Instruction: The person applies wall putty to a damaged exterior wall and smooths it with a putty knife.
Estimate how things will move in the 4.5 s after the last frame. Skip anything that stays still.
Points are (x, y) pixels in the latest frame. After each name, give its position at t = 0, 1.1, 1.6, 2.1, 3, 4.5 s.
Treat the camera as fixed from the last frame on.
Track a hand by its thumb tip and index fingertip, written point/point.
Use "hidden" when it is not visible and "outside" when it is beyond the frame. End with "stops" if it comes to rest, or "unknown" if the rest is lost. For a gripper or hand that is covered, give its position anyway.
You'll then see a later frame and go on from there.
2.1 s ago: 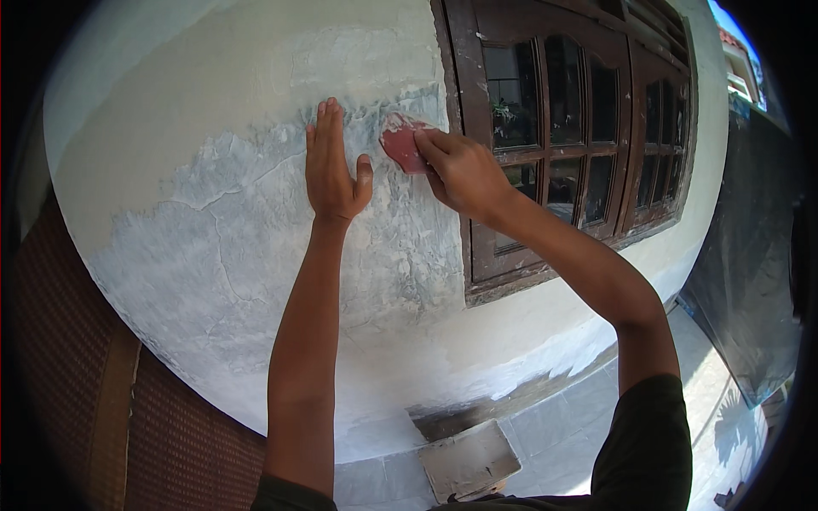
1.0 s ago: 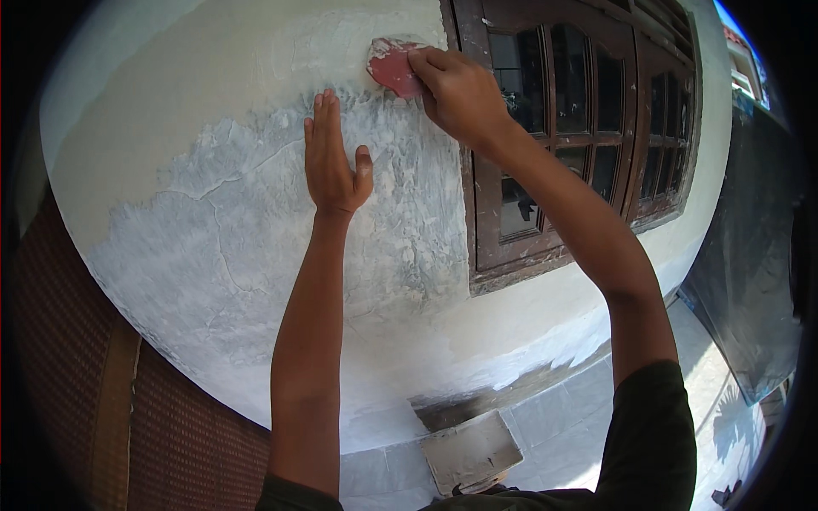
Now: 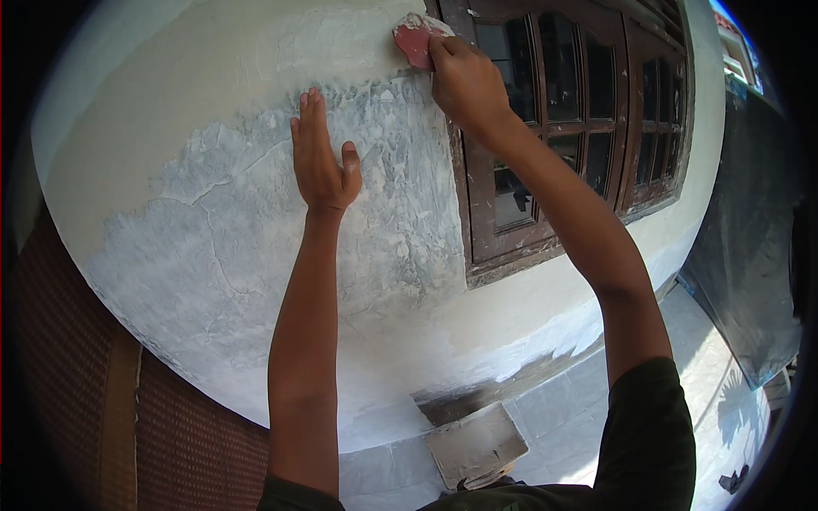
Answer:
red plastic putty scraper: (421, 41) (401, 116) (394, 132) (386, 133) (381, 83) (391, 116)
left hand: (351, 138)/(317, 94) (340, 151)/(315, 107) (342, 153)/(321, 109) (325, 163)/(309, 119) (317, 162)/(299, 118) (312, 165)/(297, 121)
right hand: (443, 73)/(436, 54) (425, 139)/(412, 118) (414, 157)/(404, 128) (408, 153)/(402, 129) (398, 113)/(398, 85) (408, 144)/(404, 121)

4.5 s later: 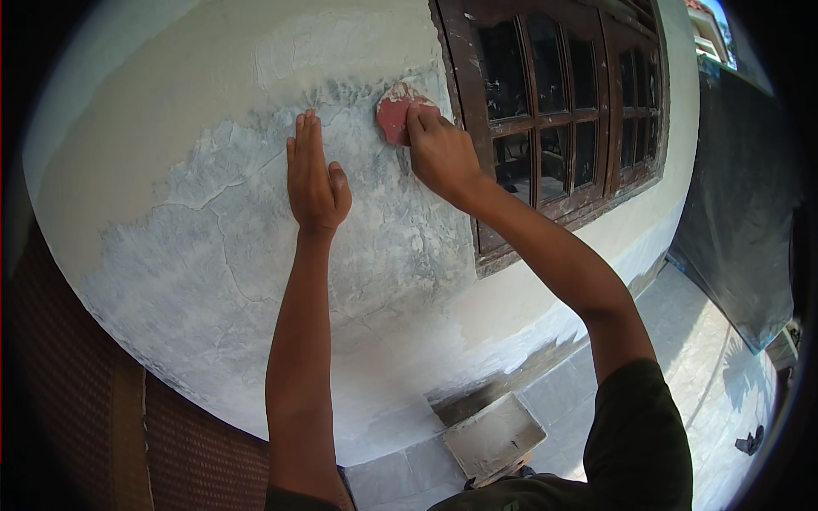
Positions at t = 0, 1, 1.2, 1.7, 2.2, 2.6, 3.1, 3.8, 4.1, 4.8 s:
red plastic putty scraper: (404, 112) (385, 128) (437, 46) (430, 57) (408, 64) (429, 216) (477, 367) (497, 449) (495, 440) (489, 428)
right hand: (422, 139)/(417, 117) (412, 141)/(404, 117) (449, 77)/(445, 53) (447, 81)/(446, 72) (426, 92)/(421, 68) (438, 236)/(437, 231) (484, 370)/(476, 371) (500, 449)/(498, 452) (492, 439)/(491, 441) (488, 427)/(491, 429)

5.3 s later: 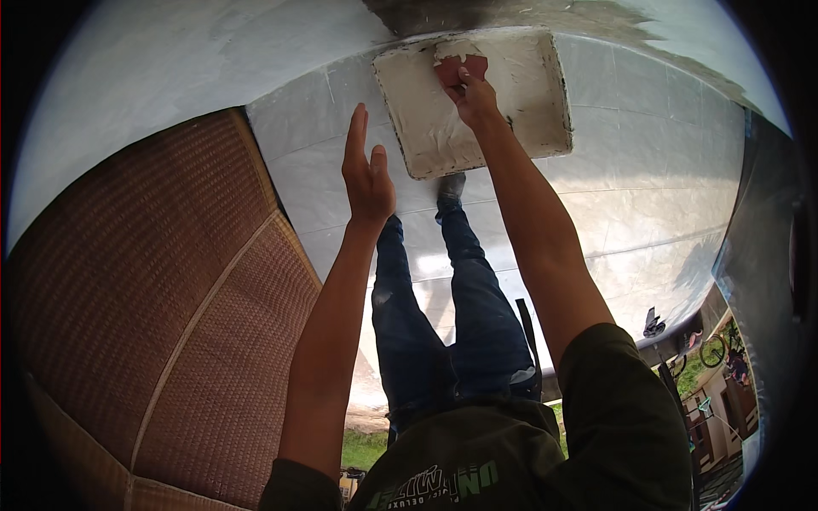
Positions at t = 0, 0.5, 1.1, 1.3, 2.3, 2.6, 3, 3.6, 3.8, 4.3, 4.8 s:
red plastic putty scraper: (459, 64) (444, 83) (151, 195) (57, 305) hidden hidden hidden hidden hidden hidden hidden
left hand: (378, 145)/(360, 109) (335, 169)/(312, 119) (88, 404)/(41, 310) unknown
right hand: (459, 67)/(457, 65) (453, 93)/(442, 85) (176, 227)/(166, 184) (69, 334)/(60, 285) unknown

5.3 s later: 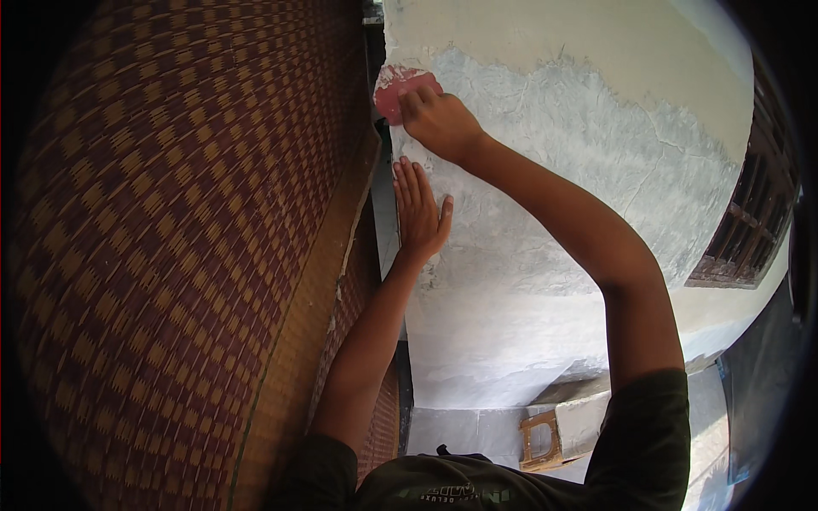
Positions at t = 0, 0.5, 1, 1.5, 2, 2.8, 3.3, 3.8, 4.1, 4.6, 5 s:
red plastic putty scraper: (405, 95) (408, 132) (405, 155) (392, 135) (383, 107) (390, 146) (389, 113) (380, 108) (398, 160) (403, 141) (415, 160)
right hand: (417, 122)/(408, 102) (421, 149)/(409, 126) (427, 161)/(408, 136) (414, 150)/(401, 126) (405, 135)/(391, 106) (414, 161)/(396, 135) (413, 134)/(396, 104) (400, 135)/(385, 102) (416, 167)/(394, 141) (427, 153)/(408, 121) (432, 162)/(413, 135)

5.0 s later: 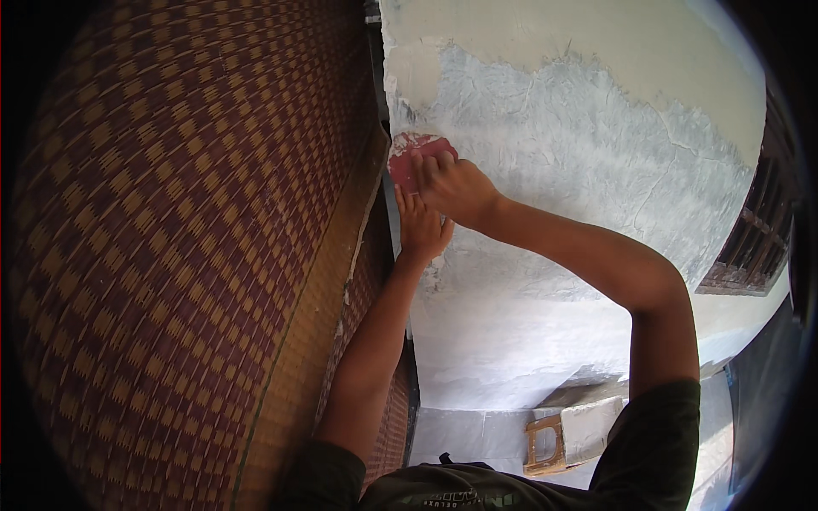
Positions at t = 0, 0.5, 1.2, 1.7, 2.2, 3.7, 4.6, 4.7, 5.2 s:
red plastic putty scraper: (421, 162) (421, 161) (423, 84) (415, 101) (431, 112) (416, 163) (397, 160) (389, 124) (419, 85)
right hand: (439, 164)/(418, 136) (434, 165)/(408, 138) (433, 117)/(413, 83) (423, 135)/(406, 104) (443, 142)/(422, 108) (428, 177)/(405, 148) (409, 175)/(388, 145) (408, 146)/(385, 112) (439, 116)/(426, 81)

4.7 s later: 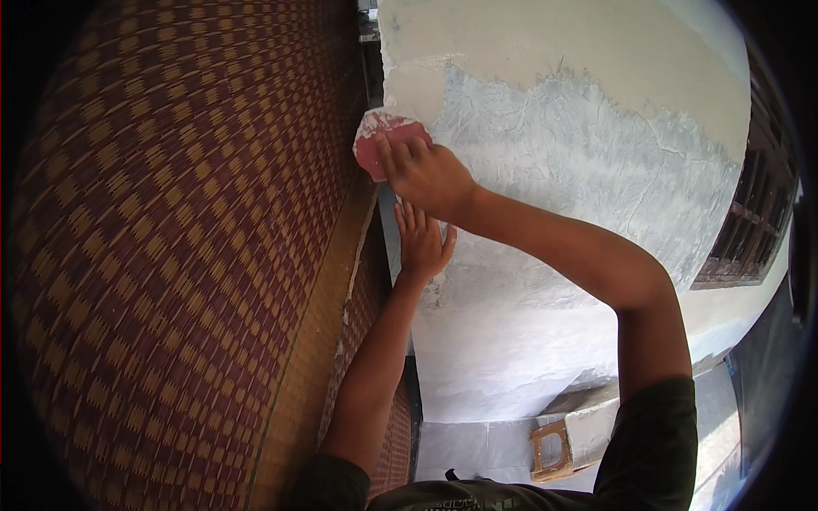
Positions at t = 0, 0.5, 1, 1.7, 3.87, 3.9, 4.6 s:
red plastic putty scraper: (390, 143) (418, 104) (415, 94) (429, 158) (424, 87) (428, 88) (516, 279)
right hand: (408, 164)/(385, 131) (438, 134)/(425, 100) (436, 128)/(419, 94) (441, 176)/(425, 147) (441, 127)/(421, 91) (444, 124)/(425, 89) (526, 287)/(512, 291)

